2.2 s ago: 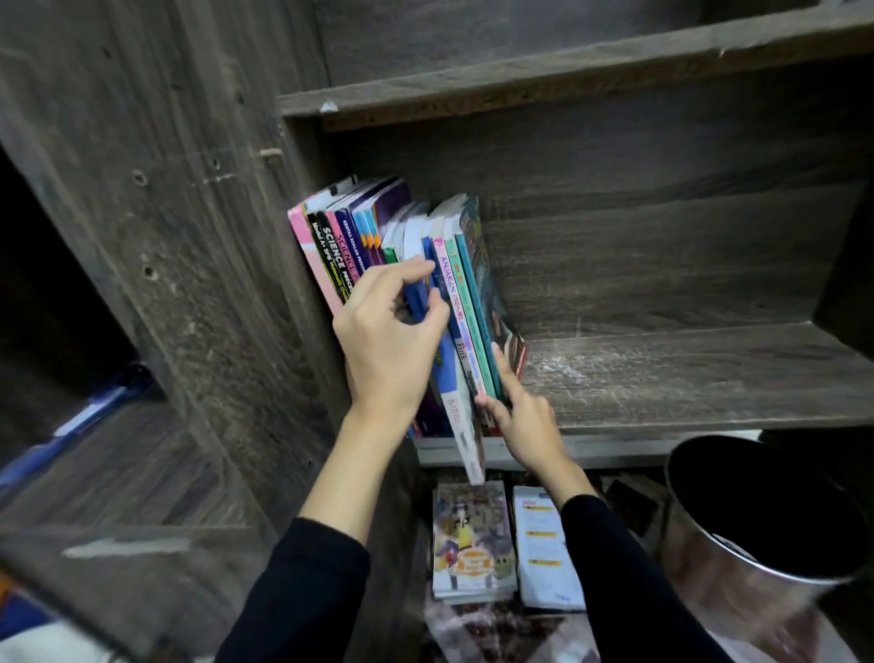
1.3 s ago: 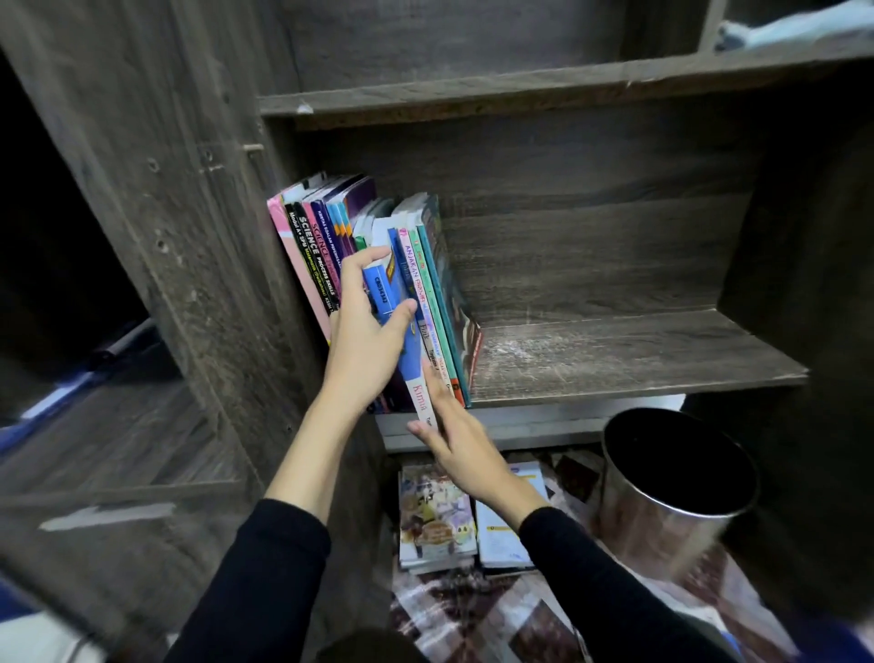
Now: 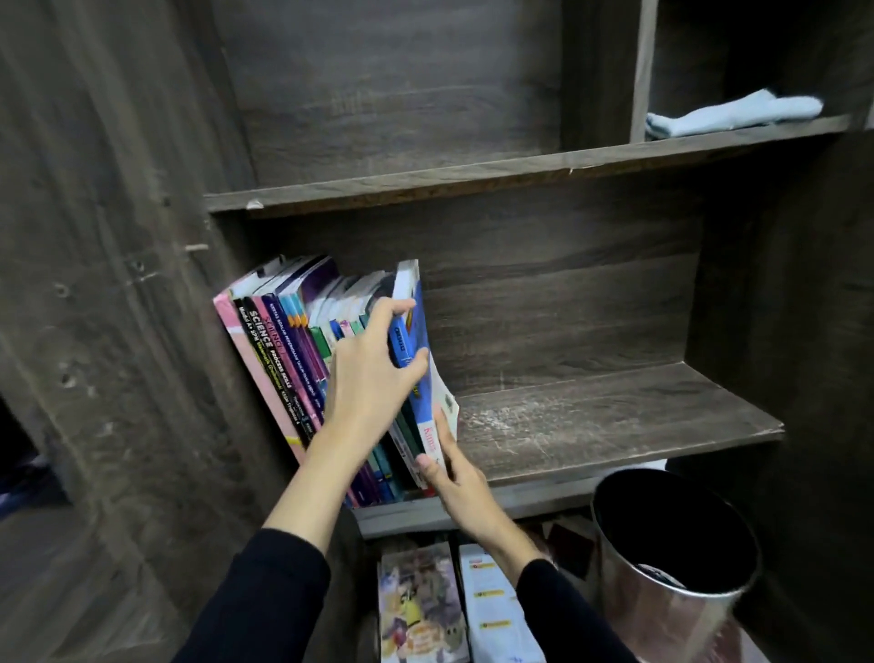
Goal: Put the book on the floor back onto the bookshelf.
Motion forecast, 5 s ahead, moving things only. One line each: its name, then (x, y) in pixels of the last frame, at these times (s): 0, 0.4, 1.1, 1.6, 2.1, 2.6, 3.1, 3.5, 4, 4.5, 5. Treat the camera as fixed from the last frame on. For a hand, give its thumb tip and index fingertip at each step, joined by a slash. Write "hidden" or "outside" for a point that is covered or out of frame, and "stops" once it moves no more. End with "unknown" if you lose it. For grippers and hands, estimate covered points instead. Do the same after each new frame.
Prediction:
blue and white Fokus Kimia book: (425, 372) (414, 372) (403, 372) (409, 383) stops
blue Fokus Fizik book: (337, 329) (337, 329) (337, 329) (337, 329) (347, 371) (360, 428) (355, 437) (353, 430) (403, 441) (449, 352) (417, 376)
left hand: (426, 348)/(415, 304) (405, 354)/(366, 303) (367, 360)/(324, 295) (372, 360)/(322, 313) (359, 351)/(334, 334) (333, 354)/(320, 330) (354, 392)/(327, 333) (355, 407)/(336, 355) (418, 374)/(368, 293) (460, 300)/(440, 224) (410, 350)/(376, 303)
right hand: (414, 451)/(433, 402) (414, 459)/(436, 415) (397, 449)/(418, 408) (392, 460)/(425, 403) (390, 459)/(425, 406) (399, 464)/(429, 415) (406, 457)/(423, 431) (367, 522)/(385, 462) (460, 549)/(465, 485) (466, 446)/(472, 392) (412, 450)/(421, 407)

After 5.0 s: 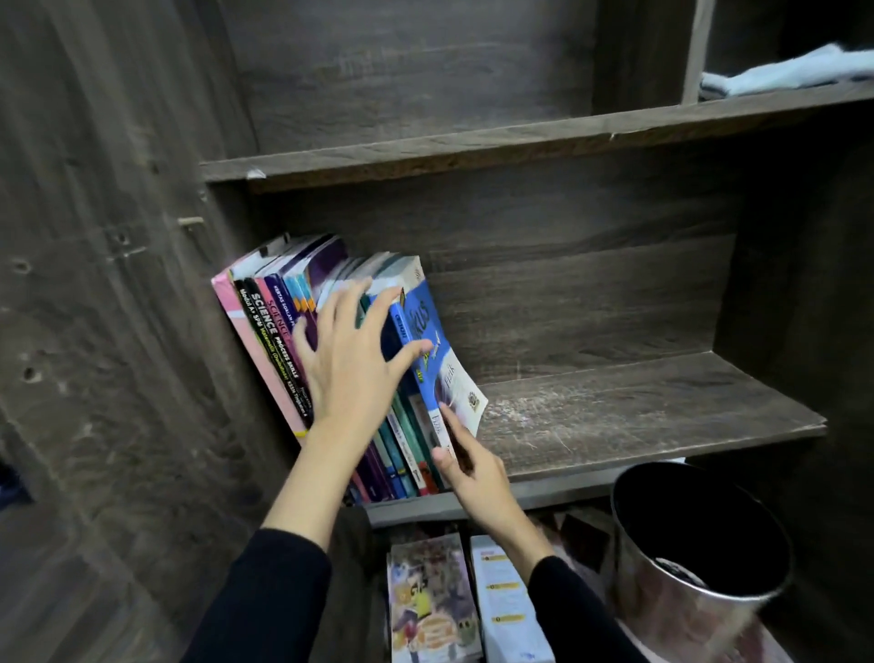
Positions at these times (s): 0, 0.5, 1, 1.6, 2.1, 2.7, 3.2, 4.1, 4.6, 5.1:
blue Fokus Biologi book: hidden hidden hidden hidden outside outside outside outside outside (796, 518)
left hand: (430, 338)/(392, 286) (423, 323)/(377, 277) (404, 386)/(373, 274) (408, 392)/(377, 309) (540, 477)/(524, 460) outside/(692, 637) outside outside outside/(657, 610) (643, 425)/(579, 370)
right hand: (429, 445)/(439, 399) (435, 487)/(445, 416) (429, 474)/(439, 406) (466, 472)/(465, 451) (607, 490)/(602, 475) outside outside outside outside (776, 440)/(860, 357)

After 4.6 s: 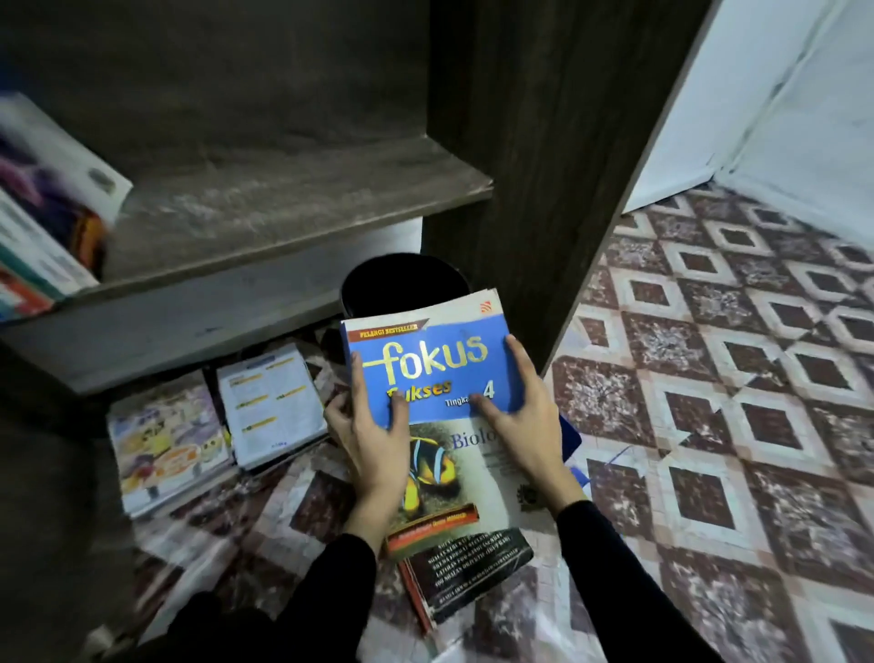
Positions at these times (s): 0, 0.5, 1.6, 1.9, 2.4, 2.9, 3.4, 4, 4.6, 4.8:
blue and white Fokus Kimia book: hidden hidden hidden hidden hidden (236, 89) (312, 216) (296, 215) (295, 214) (298, 225)
blue Fokus Biologi book: (437, 424) (275, 128) (226, 186) (207, 169) (202, 153) hidden hidden hidden hidden (189, 45)
left hand: (398, 393)/(343, 355) (262, 145)/(156, 64) (188, 181)/(146, 163) (177, 207)/(158, 198) (184, 231)/(186, 223) (202, 168)/(274, 154) (247, 203)/(192, 195) (238, 233)/(216, 217) (237, 231)/(229, 213) (225, 248)/(234, 230)
right hand: (474, 393)/(512, 335) (386, 141)/(451, 32) (272, 175)/(298, 164) (249, 186)/(265, 161) (280, 259)/(198, 228) (258, 54)/outside (356, 223)/(413, 243) (312, 227)/(381, 254) (328, 209)/(388, 174) (330, 226)/(377, 191)

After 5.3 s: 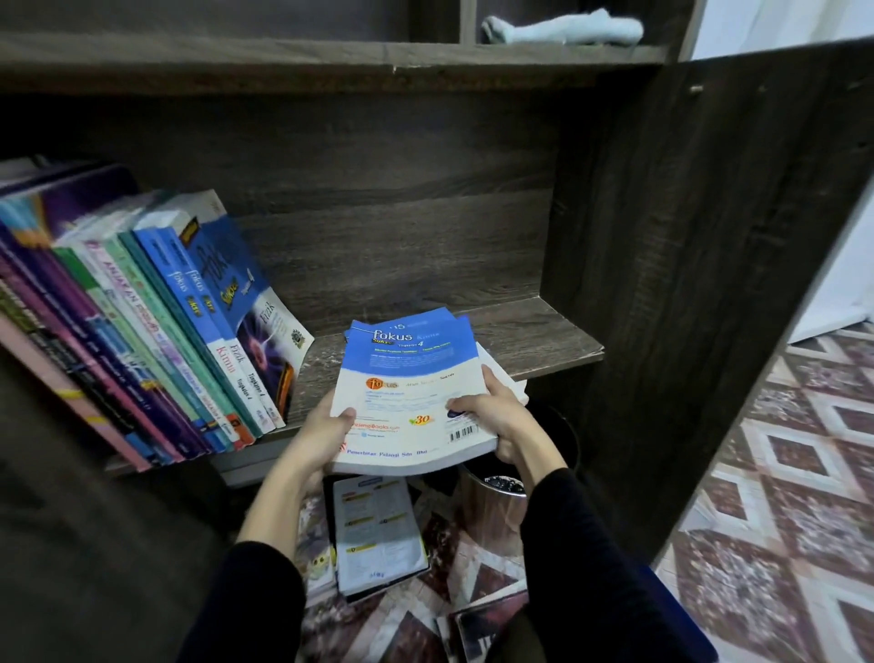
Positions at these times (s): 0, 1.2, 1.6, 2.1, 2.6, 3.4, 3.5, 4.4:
blue and white Fokus Kimia book: (410, 392) (223, 273) (247, 309) (254, 314) (250, 312) (242, 351) stops
blue Fokus Biologi book: (437, 317) (437, 317) (437, 317) (437, 317) (437, 317) (420, 374) (423, 383) (411, 330)
left hand: (351, 414)/(356, 391) (219, 219)/(192, 122) (252, 278)/(204, 195) (239, 284)/(201, 207) (224, 279)/(207, 203) (381, 383)/(349, 385) (384, 382)/(363, 376) (372, 358)/(342, 320)
right hand: (449, 412)/(452, 373) (250, 370)/(244, 312) (270, 436)/(262, 351) (287, 428)/(286, 368) (317, 386)/(302, 366) (467, 382)/(499, 364) (462, 386)/(491, 364) (452, 348)/(468, 290)

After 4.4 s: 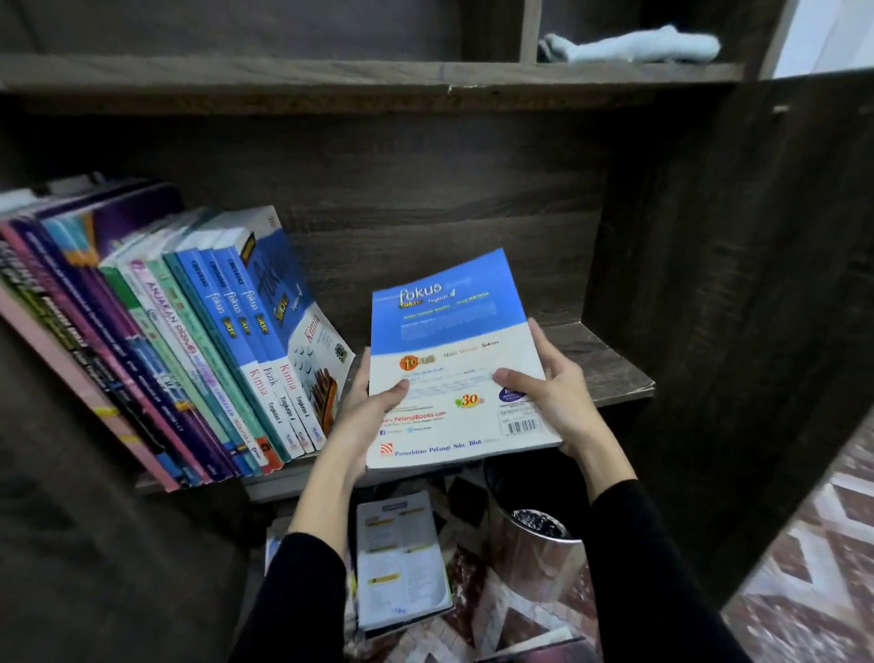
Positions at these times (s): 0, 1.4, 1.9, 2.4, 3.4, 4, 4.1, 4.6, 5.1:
blue Fokus Biologi book: (455, 362) (285, 314) (307, 340) (316, 332) (307, 325) stops
stack of books with dark Hot Tips cover: (539, 652) (539, 652) (539, 652) (539, 652) (539, 652) outside outside outside outside
left hand: (408, 385)/(378, 343) (292, 314)/(228, 222) (293, 311)/(249, 220) (290, 298)/(245, 227) (518, 492)/(506, 470) outside outside outside/(474, 650) outside/(483, 635)
right hand: (493, 380)/(512, 318) (294, 415)/(305, 368) (328, 459)/(327, 394) (329, 449)/(333, 393) (557, 540)/(553, 516) outside/(591, 658) outside/(588, 658) outside/(576, 643) outside/(579, 639)

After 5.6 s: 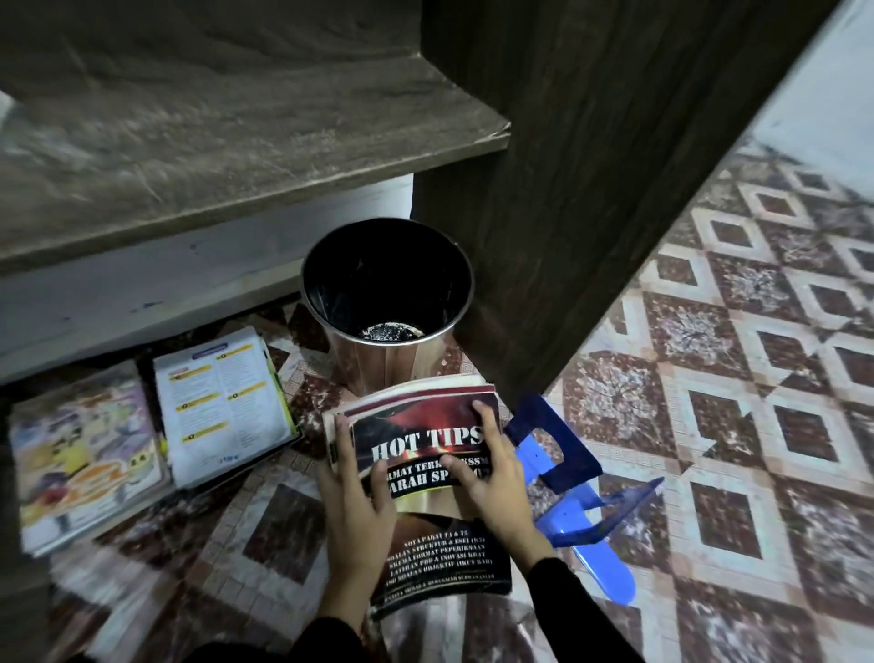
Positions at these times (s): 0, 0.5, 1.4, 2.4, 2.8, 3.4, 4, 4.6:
stack of books with dark Hot Tips cover: (426, 495) (539, 437) (50, 49) (16, 77) outside outside (270, 22) (259, 64)
left hand: (386, 455)/(342, 409) (389, 302)/(283, 190) (37, 7)/outside (61, 197)/(14, 172) outside (149, 84)/(132, 135) (273, 148)/(246, 133) (268, 175)/(229, 146)
right hand: (437, 456)/(472, 398) (513, 322)/(598, 222) (170, 22)/outside (217, 308)/(133, 237) (197, 156)/outside (293, 27)/outside (391, 137)/(496, 138) (358, 133)/(459, 60)

